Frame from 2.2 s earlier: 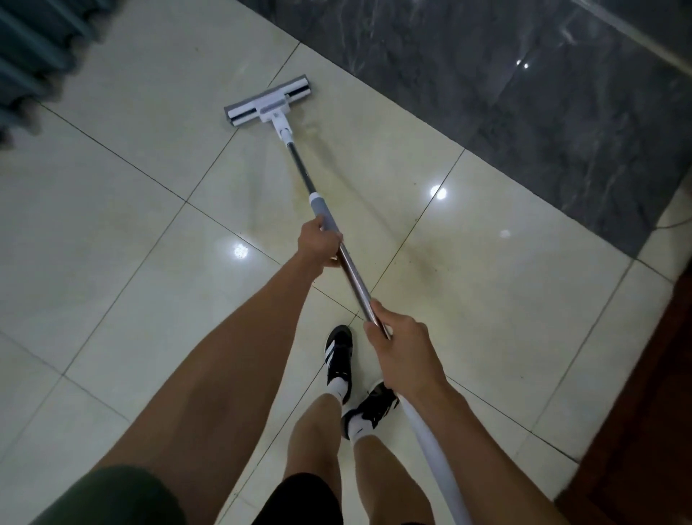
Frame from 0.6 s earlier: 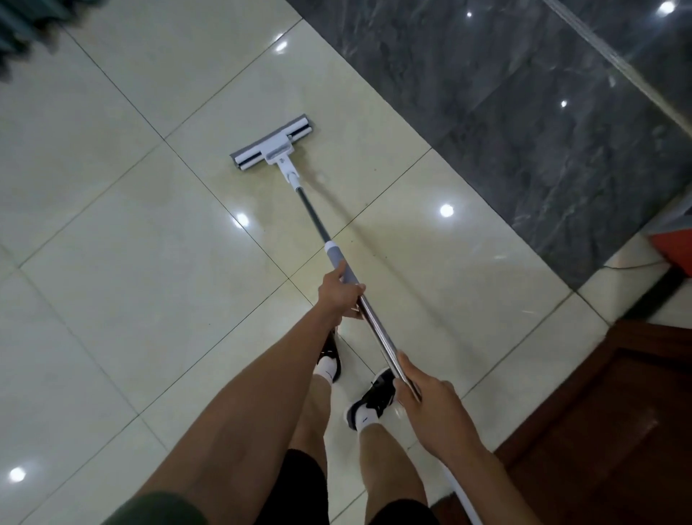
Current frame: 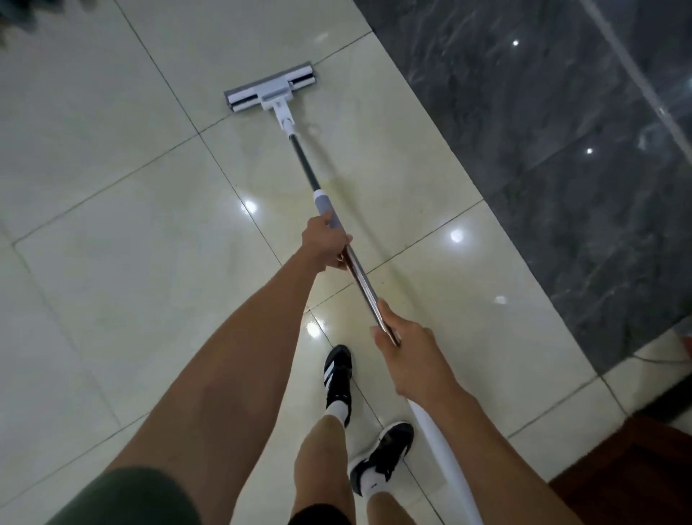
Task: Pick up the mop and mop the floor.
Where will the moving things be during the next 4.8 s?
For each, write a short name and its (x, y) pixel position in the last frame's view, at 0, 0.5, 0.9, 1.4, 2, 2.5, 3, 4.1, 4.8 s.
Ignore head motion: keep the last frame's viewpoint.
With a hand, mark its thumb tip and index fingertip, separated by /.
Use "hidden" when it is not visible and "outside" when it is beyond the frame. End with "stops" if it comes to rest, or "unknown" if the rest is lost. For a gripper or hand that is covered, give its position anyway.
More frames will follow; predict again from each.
left hand: (347, 241)/(328, 215) (338, 250)/(316, 226) (432, 359)/(403, 332) (434, 359)/(400, 333) (297, 259)/(272, 241) (224, 217)/(207, 205) (330, 272)/(316, 255) (453, 265)/(417, 258) (437, 182)/(405, 187)
right hand: (374, 322)/(377, 293) (374, 335)/(375, 301) (519, 472)/(501, 430) (526, 465)/(507, 424) (364, 342)/(343, 296) (283, 285)/(260, 243) (416, 345)/(399, 320) (587, 301)/(557, 277) (570, 179)/(537, 165)

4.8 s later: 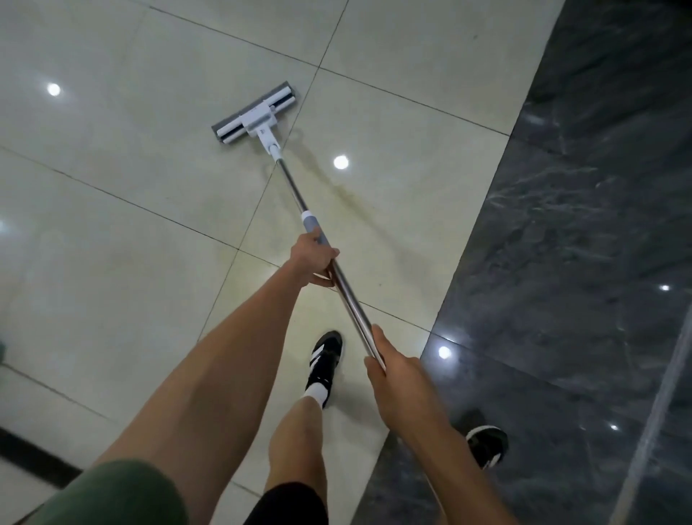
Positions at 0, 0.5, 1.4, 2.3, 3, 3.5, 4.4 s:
left hand: (337, 255)/(324, 235) (491, 343)/(470, 327) (430, 260)/(400, 246) (557, 297)/(516, 284) (629, 343)/(590, 329) (539, 289)/(501, 281) (690, 310)/(656, 314)
right hand: (371, 352)/(376, 319) (599, 469)/(581, 432) (535, 343)/(517, 308) outside/(684, 351) outside outside/(670, 329) outside

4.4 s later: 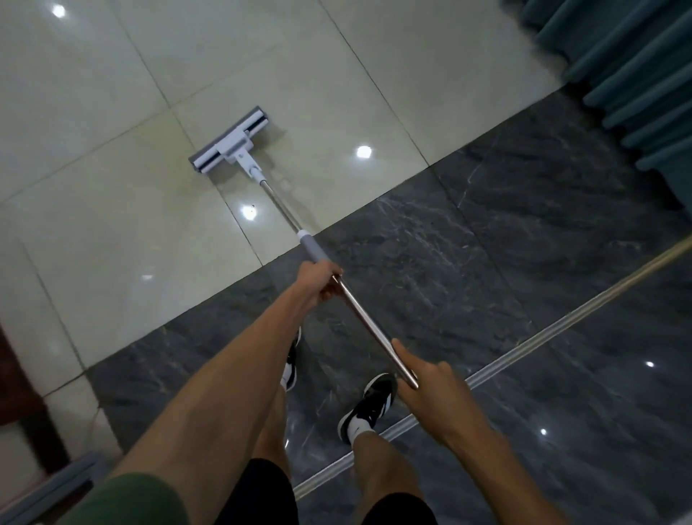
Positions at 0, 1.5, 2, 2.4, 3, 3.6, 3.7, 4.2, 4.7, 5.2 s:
left hand: (340, 275)/(330, 274) (111, 120)/(115, 130) (20, 67)/(18, 65) (29, 68)/(35, 62) (159, 125)/(148, 118) (147, 94)/(143, 90) (134, 81)/(130, 79) (119, 36)/(116, 37) (244, 13)/(224, 30) outside
right hand: (396, 376)/(392, 331) (111, 145)/(113, 125) outside/(6, 55) (6, 58)/(8, 44) (175, 114)/(157, 100) (168, 76)/(155, 69) (153, 58)/(145, 50) outside outside outside

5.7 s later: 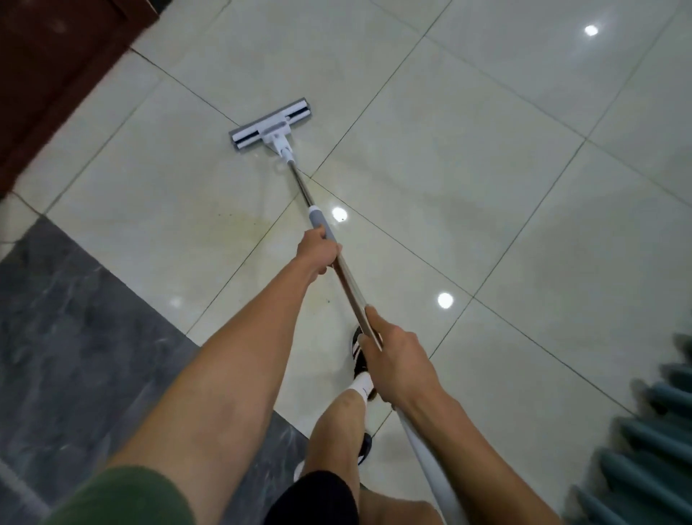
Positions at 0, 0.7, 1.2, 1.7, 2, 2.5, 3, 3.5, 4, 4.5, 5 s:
left hand: (336, 247)/(331, 234) (417, 277)/(390, 257) (533, 378)/(486, 345) (494, 317)/(454, 300) (441, 252)/(419, 248) (434, 210)/(422, 218) (371, 199)/(365, 210) (264, 185)/(265, 191) (220, 158)/(223, 171) (319, 154)/(319, 168) (401, 145)/(396, 160)
right hand: (365, 329)/(365, 301) (488, 367)/(479, 332) (677, 519)/(642, 465) (620, 425)/(592, 382) (539, 326)/(518, 290) (557, 271)/(514, 236) (500, 224)/(460, 200) (337, 185)/(310, 170) (277, 146)/(252, 128) (409, 147)/(378, 131) (539, 125)/(492, 117)

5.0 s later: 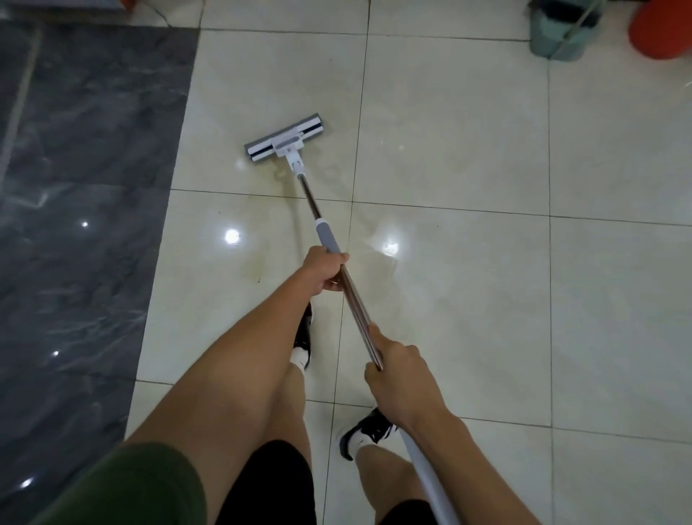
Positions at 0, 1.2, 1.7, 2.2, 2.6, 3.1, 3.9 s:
left hand: (347, 256)/(339, 261) (303, 151)/(291, 141) (420, 208)/(397, 196) (403, 185)/(384, 176) (340, 143)/(323, 139) (397, 144)/(375, 142) (485, 145)/(453, 144)
right hand: (373, 360)/(369, 316) (333, 197)/(324, 168) (512, 253)/(487, 221) (494, 216)/(466, 188) (411, 157)/(387, 137) (488, 153)/(463, 136) (610, 138)/(572, 117)

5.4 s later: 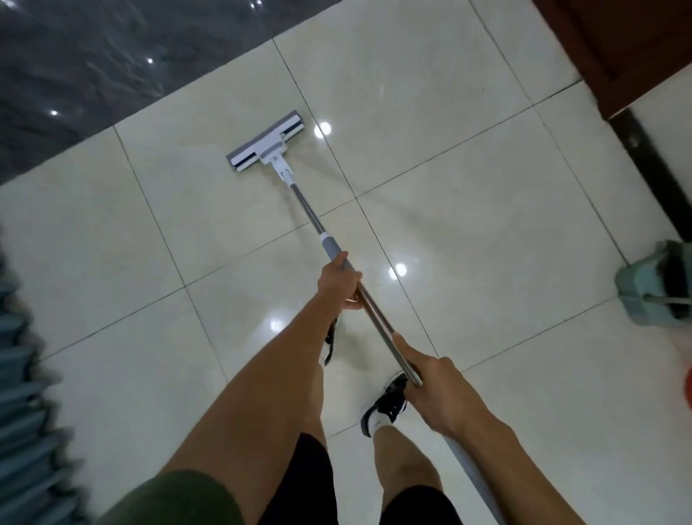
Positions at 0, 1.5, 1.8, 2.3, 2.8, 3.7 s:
left hand: (358, 278)/(348, 254) (237, 154)/(228, 143) (289, 210)/(276, 195) (298, 231)/(286, 218) (224, 180)/(204, 174) (214, 182)/(198, 182)
right hand: (410, 381)/(395, 327) (264, 202)/(248, 167) (334, 268)/(314, 229) (357, 290)/(333, 253) (263, 215)/(240, 185) (253, 205)/(229, 175)

